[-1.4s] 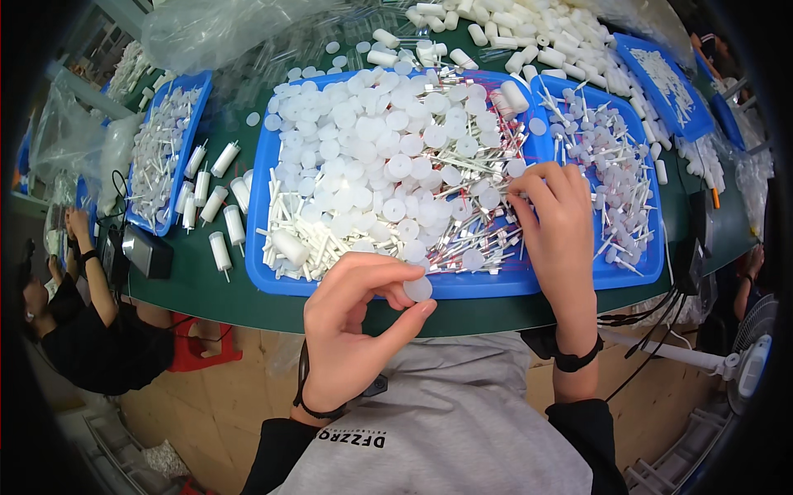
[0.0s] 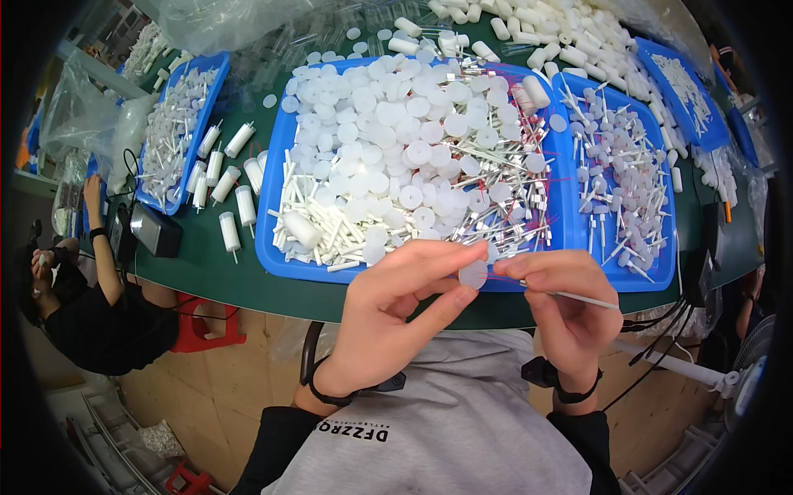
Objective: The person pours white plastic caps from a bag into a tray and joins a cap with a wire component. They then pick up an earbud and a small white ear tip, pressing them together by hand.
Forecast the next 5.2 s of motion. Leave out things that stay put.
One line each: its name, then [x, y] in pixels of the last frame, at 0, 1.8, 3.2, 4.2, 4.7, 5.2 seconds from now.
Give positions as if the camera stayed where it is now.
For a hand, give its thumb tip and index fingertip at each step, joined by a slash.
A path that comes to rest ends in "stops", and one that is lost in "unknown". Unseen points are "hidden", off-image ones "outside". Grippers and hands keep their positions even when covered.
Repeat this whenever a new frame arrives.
translucent white round cap: [472, 273] [469, 333] [326, 256] [400, 302] [426, 321] hidden
thin rod wire component: [567, 295] [515, 319] [369, 237] [431, 300] [448, 319] hidden
left hand: [461, 296]/[480, 244] [456, 338]/[471, 314] [336, 269]/[318, 236] [399, 314]/[395, 277] [424, 340]/[429, 299] [433, 303]/[436, 264]
right hand: [521, 293]/[525, 278] [494, 321]/[487, 325] [431, 244]/[438, 233] [450, 305]/[456, 290] [458, 326]/[461, 307] [643, 264]/[665, 245]

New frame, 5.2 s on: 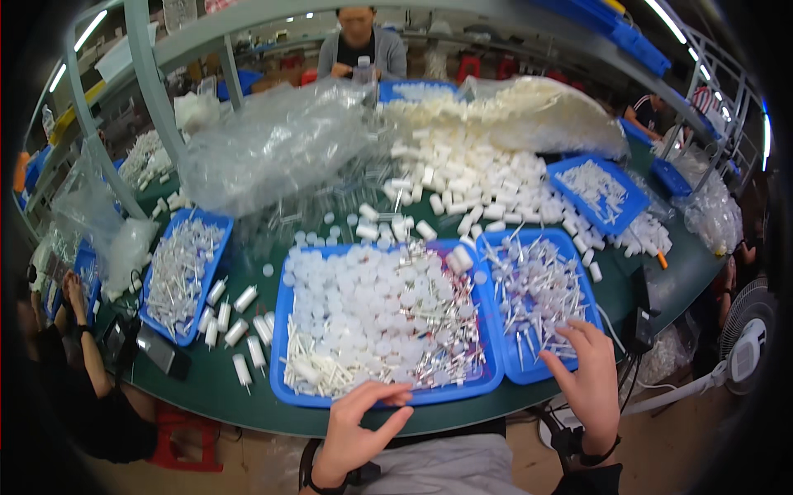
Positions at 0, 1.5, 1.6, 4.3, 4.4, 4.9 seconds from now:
left hand: [405, 410]/[402, 385] [443, 447]/[432, 410] [445, 445]/[438, 413] unknown
right hand: [551, 348]/[567, 329] [469, 443]/[465, 412] [475, 446]/[470, 414] [473, 461]/[481, 434] outside unknown

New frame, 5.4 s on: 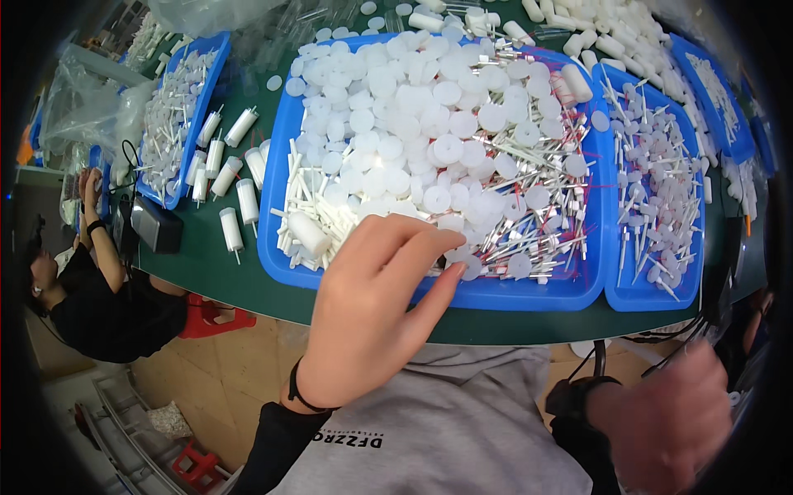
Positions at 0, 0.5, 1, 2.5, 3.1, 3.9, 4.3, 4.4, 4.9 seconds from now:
translucent white round cap: hidden [437, 266] [369, 256] [441, 259] [461, 266] [492, 281] [487, 293] [487, 298] [487, 328]
thin rod wire component: hidden hidden hidden hidden [596, 289] [521, 295] [514, 295] [515, 298] [526, 320]
left hand: [440, 269]/[452, 244] [434, 287]/[441, 244] [363, 269]/[362, 228] [423, 269]/[441, 235] [445, 269]/[459, 242] [477, 295]/[488, 257] [479, 304]/[487, 265] [480, 310]/[484, 270] [477, 344]/[487, 307]
right hand: [611, 397]/[626, 390] [556, 253]/[564, 240] [528, 265]/[526, 243] [543, 262]/[538, 239] [567, 293]/[586, 264] [526, 318]/[535, 290] [518, 312]/[526, 281] [514, 309]/[524, 280] [509, 333]/[502, 309]

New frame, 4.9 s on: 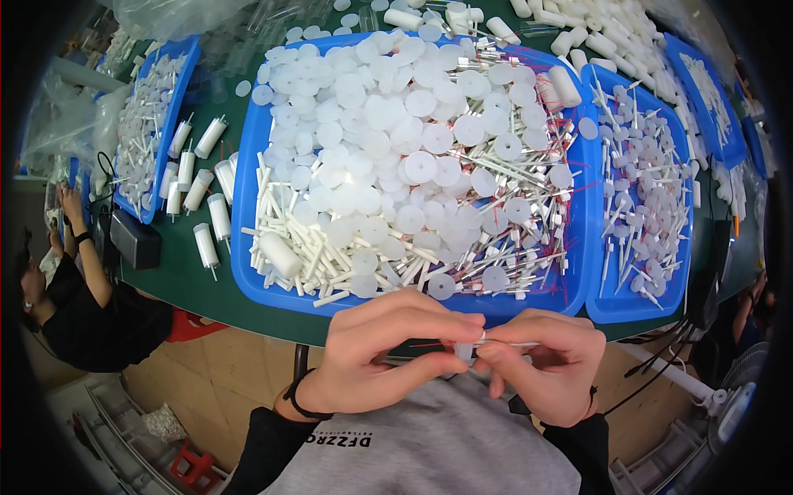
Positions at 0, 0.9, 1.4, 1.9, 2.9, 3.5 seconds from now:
translucent white round cap: [465, 350] [309, 292] [307, 289] [335, 311] [334, 298] [398, 328]
thin rod wire component: [506, 343] [361, 287] [355, 283] [381, 285] [395, 303] [435, 324]
left hand: [455, 364]/[464, 331] [322, 312]/[303, 266] [317, 309]/[287, 259] [346, 332]/[323, 294] [337, 315]/[326, 275] [406, 359]/[396, 326]
right hand: [487, 355]/[480, 331] [457, 293]/[455, 272] [450, 277]/[452, 261] [445, 266]/[447, 257] [480, 314]/[474, 297] [473, 325]/[476, 311]

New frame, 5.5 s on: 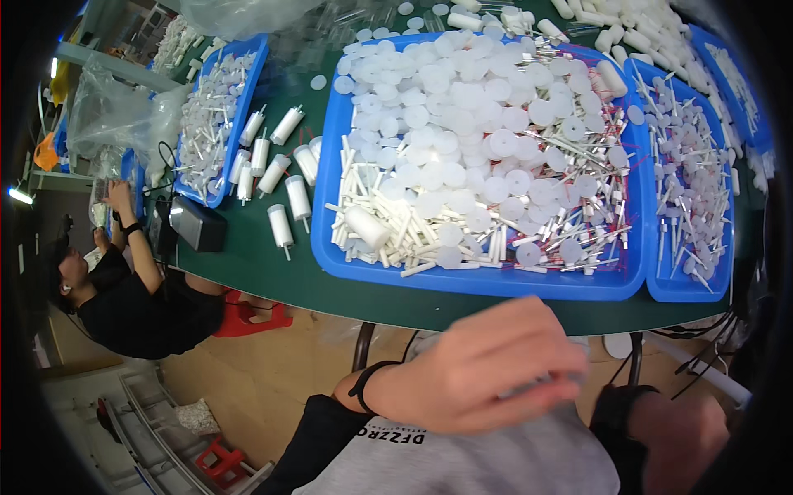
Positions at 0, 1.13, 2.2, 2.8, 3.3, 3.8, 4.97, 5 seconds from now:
white earbud: hidden [586, 331] [582, 345] [579, 344] [581, 336] [562, 338] [566, 357] [566, 357]
small white ear tip: hidden [589, 349] hidden [573, 361] [582, 352] [581, 340] [591, 365] [591, 365]
left hand: [559, 382]/[575, 347] [566, 352]/[560, 352] [570, 365]/[557, 368] [563, 365]/[556, 355] [564, 366]/[555, 359] [565, 358]/[574, 326] [559, 364]/[571, 335] [559, 364]/[571, 337]

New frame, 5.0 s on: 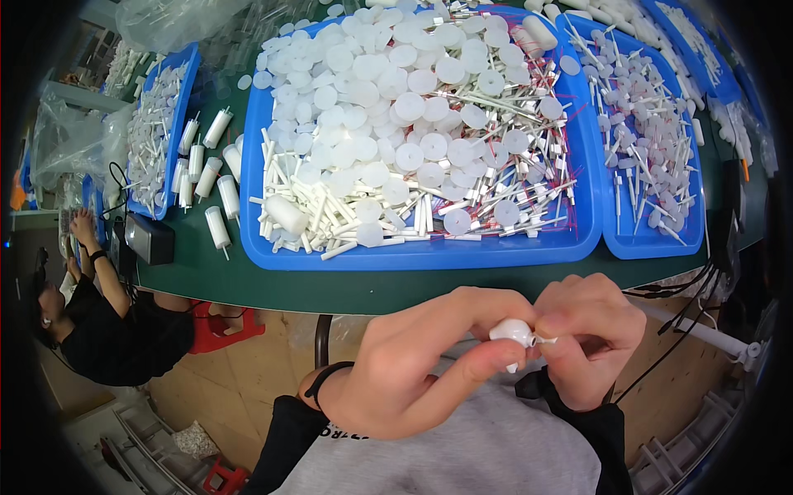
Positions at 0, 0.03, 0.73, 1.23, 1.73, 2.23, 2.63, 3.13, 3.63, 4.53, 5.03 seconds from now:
white earbud: [511, 334] [511, 334] [485, 345] [482, 353] [487, 360] [483, 365] [491, 387] [494, 390] [494, 384] [493, 355] [492, 357]
small white ear tip: [545, 340] [546, 340] [550, 341] [553, 351] [561, 395] [560, 402] [517, 400] [512, 389] [507, 383] [511, 365] [516, 363]
left hand: [501, 343]/[515, 308] [502, 343]/[515, 310] [506, 359]/[509, 343] [512, 383]/[499, 356] [483, 377]/[501, 337] [493, 379]/[497, 343] [480, 405]/[507, 378] [483, 402]/[504, 379] [486, 391]/[503, 371] [496, 366]/[499, 347] [500, 364]/[498, 345]
right hand: [527, 348]/[534, 322] [527, 348]/[534, 322] [540, 350]/[543, 326] [545, 357]/[546, 337] [528, 387]/[559, 375] [508, 391]/[548, 385] [492, 388]/[531, 395] [498, 387]/[519, 384] [506, 387]/[518, 374] [513, 369]/[527, 355] [509, 376]/[530, 358]

